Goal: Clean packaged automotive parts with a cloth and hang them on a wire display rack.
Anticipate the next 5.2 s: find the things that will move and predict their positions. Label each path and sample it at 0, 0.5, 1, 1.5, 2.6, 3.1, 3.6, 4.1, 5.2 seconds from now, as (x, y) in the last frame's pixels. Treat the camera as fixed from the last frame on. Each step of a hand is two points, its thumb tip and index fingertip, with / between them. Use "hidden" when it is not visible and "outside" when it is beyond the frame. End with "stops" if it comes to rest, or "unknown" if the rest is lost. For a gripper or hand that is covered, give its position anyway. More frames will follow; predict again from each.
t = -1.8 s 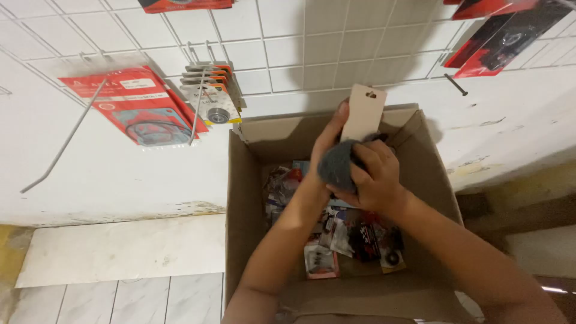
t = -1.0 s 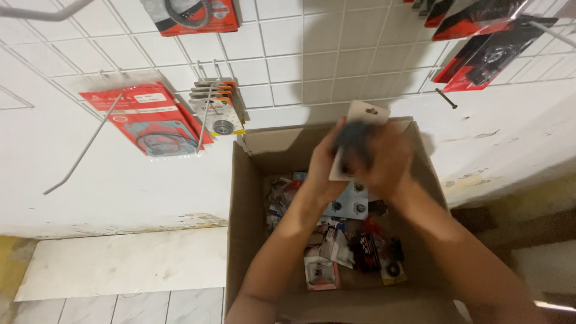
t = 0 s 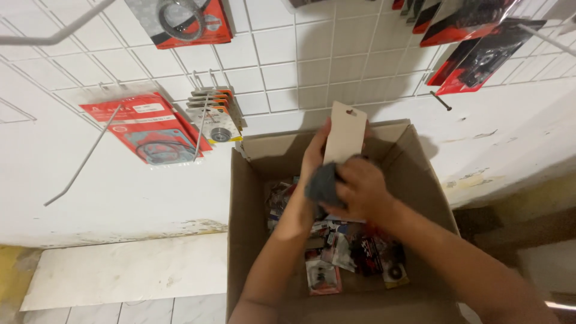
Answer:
dark grey cloth: (324, 184) (363, 131) (347, 217) (348, 230) (348, 230) (348, 230) (348, 230) (348, 230) (368, 193)
black and red carded parts pack: (345, 140) (344, 142) (318, 141) (356, 137) outside (569, 86) (516, 46) (486, 54) (486, 54)
left hand: (330, 113)/(355, 122) (325, 118)/(347, 122) (314, 113)/(311, 100) (375, 130)/(329, 94) (549, 136)/outside (508, 94)/(531, 57) (469, 59)/(490, 22) (346, 136)/(349, 120) (327, 201)/(304, 179)
right hand: (320, 204)/(336, 184) (358, 129)/(369, 122) (339, 211)/(336, 202) (372, 140)/(364, 126) outside (548, 106)/outside (496, 76)/(549, 29) (391, 152)/(398, 143) (337, 185)/(344, 161)

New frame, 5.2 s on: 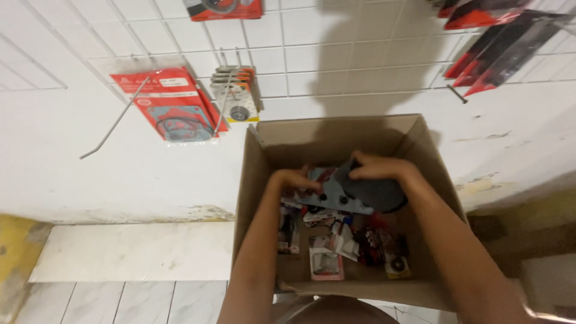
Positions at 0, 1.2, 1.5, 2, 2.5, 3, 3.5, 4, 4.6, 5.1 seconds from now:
dark grey cloth: (373, 187) (364, 85) (357, 94) (387, 105) (367, 102) (393, 108) (370, 102) (389, 102) (378, 97) (376, 97)
red blister pack of rollers: (320, 176) (341, 116) (341, 114) (355, 123) (350, 131) (357, 127) (349, 140) (354, 125) (357, 132) (349, 130)
left hand: (332, 193)/(309, 172) (323, 86)/(352, 71) (327, 69)/(357, 73) (340, 79)/(355, 86) (334, 104)/(357, 108) (334, 100)/(363, 86) (334, 110)/(349, 116) (340, 97)/(368, 78) (348, 85)/(363, 90) (337, 91)/(354, 100)
right hand: (343, 178)/(351, 155) (364, 113)/(349, 104) (359, 123)/(335, 112) (393, 112)/(385, 95) (368, 131)/(349, 115) (401, 113)/(392, 99) (373, 133)/(346, 117) (399, 118)/(383, 101) (389, 128)/(363, 111) (378, 123)/(361, 121)

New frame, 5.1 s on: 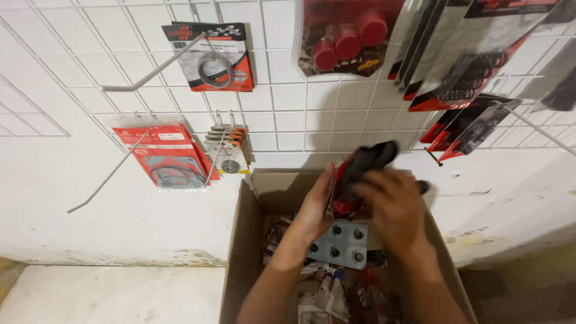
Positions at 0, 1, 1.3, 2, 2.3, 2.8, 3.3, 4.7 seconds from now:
dark grey cloth: (367, 167) (327, 204) (355, 184) (374, 183) (369, 182) (377, 185) (371, 187) (385, 206)
red blister pack of rollers: (344, 189) (314, 170) (336, 180) (346, 189) (340, 189) (351, 193) (351, 205) (353, 183)
left hand: (332, 156)/(348, 159) (286, 159)/(312, 136) (318, 160)/(341, 147) (328, 151)/(359, 150) (329, 150)/(355, 155) (342, 171)/(370, 158) (354, 179)/(361, 185) (324, 164)/(320, 145)
right hand: (371, 186)/(355, 184) (335, 237)/(320, 228) (368, 205)/(351, 199) (390, 183)/(372, 176) (376, 198)/(356, 187) (389, 187)/(381, 176) (377, 198)/(366, 184) (375, 189)/(376, 171)

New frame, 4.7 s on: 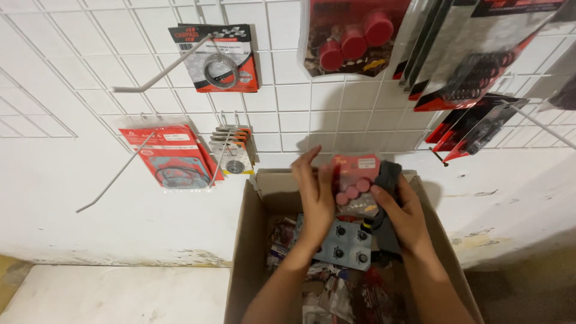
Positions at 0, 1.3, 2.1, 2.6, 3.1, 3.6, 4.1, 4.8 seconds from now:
dark grey cloth: (387, 207) (383, 193) (337, 216) (349, 218) (346, 201) (344, 205) (379, 198) (388, 196)
red blister pack of rollers: (355, 184) (358, 201) (346, 188) (363, 194) (342, 188) (348, 194) (351, 202) (356, 202)
left hand: (325, 165)/(321, 147) (354, 180)/(360, 189) (326, 180)/(339, 172) (357, 204)/(355, 177) (314, 181)/(342, 176) (336, 177)/(347, 182) (352, 178)/(355, 191) (353, 178)/(357, 190)
right hand: (376, 190)/(377, 172) (379, 190)/(390, 176) (329, 229)/(330, 218) (342, 220)/(351, 205) (349, 210)/(355, 202) (345, 219)/(348, 208) (379, 185)/(383, 181) (389, 179)/(393, 177)

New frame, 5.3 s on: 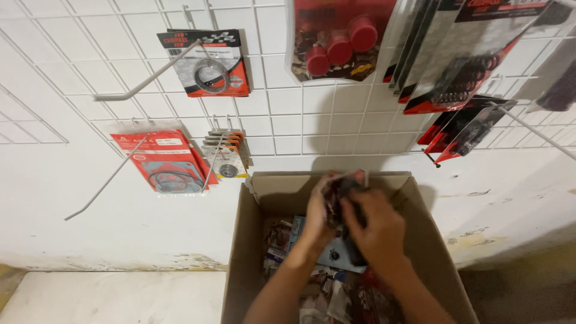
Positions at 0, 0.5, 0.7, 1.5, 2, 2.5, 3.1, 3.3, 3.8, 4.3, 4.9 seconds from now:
dark grey cloth: (351, 209) (359, 219) (370, 205) (347, 214) (375, 193) (365, 210) (382, 217) (372, 209) (360, 219) (372, 173) (355, 186)
red blister pack of rollers: (342, 196) (324, 184) (339, 202) (358, 193) (354, 203) (355, 198) (344, 187) (331, 188) (339, 192) (347, 203) (341, 211)
left hand: (335, 176)/(348, 175) (310, 160)/(327, 164) (347, 175)/(349, 186) (349, 186)/(352, 191) (350, 180)/(355, 187) (353, 182)/(361, 185) (336, 168)/(304, 140) (312, 172)/(323, 143) (312, 176)/(337, 152) (332, 174)/(362, 177) (332, 172)/(352, 181)
right hand: (345, 203)/(351, 199) (348, 199)/(352, 194) (370, 190)/(375, 183) (341, 224)/(345, 217) (380, 186)/(377, 185) (378, 188)/(379, 183) (362, 203)/(380, 180) (366, 193)/(377, 178) (363, 198)/(365, 182) (367, 203)/(356, 193) (356, 209)/(332, 207)

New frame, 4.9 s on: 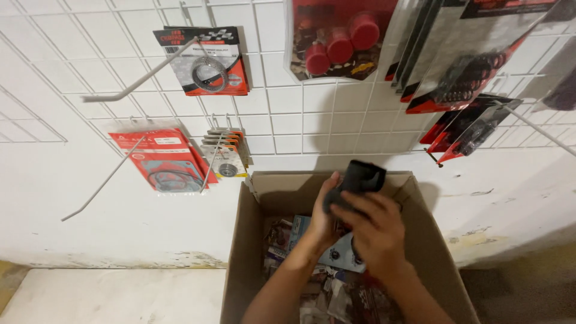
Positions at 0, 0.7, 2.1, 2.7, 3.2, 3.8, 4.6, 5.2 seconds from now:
dark grey cloth: (356, 186) (369, 186) (373, 186) (371, 176) (358, 180) (372, 175) (368, 186) (337, 197)
red blister pack of rollers: (342, 212) (349, 215) (330, 187) (339, 195) (333, 197) (338, 201) (329, 189) (326, 188)
left hand: (333, 171)/(354, 181) (335, 181)/(357, 192) (299, 159)/(334, 142) (318, 164)/(358, 150) (319, 166)/(352, 172) (330, 151)/(338, 160) (299, 160)/(336, 143) (316, 171)/(349, 159)
right hand: (357, 209)/(333, 207) (359, 210)/(349, 196) (372, 195)/(366, 185) (367, 207)/(355, 196) (360, 215)/(342, 212) (374, 191)/(349, 190) (367, 201)/(364, 189) (340, 234)/(326, 226)

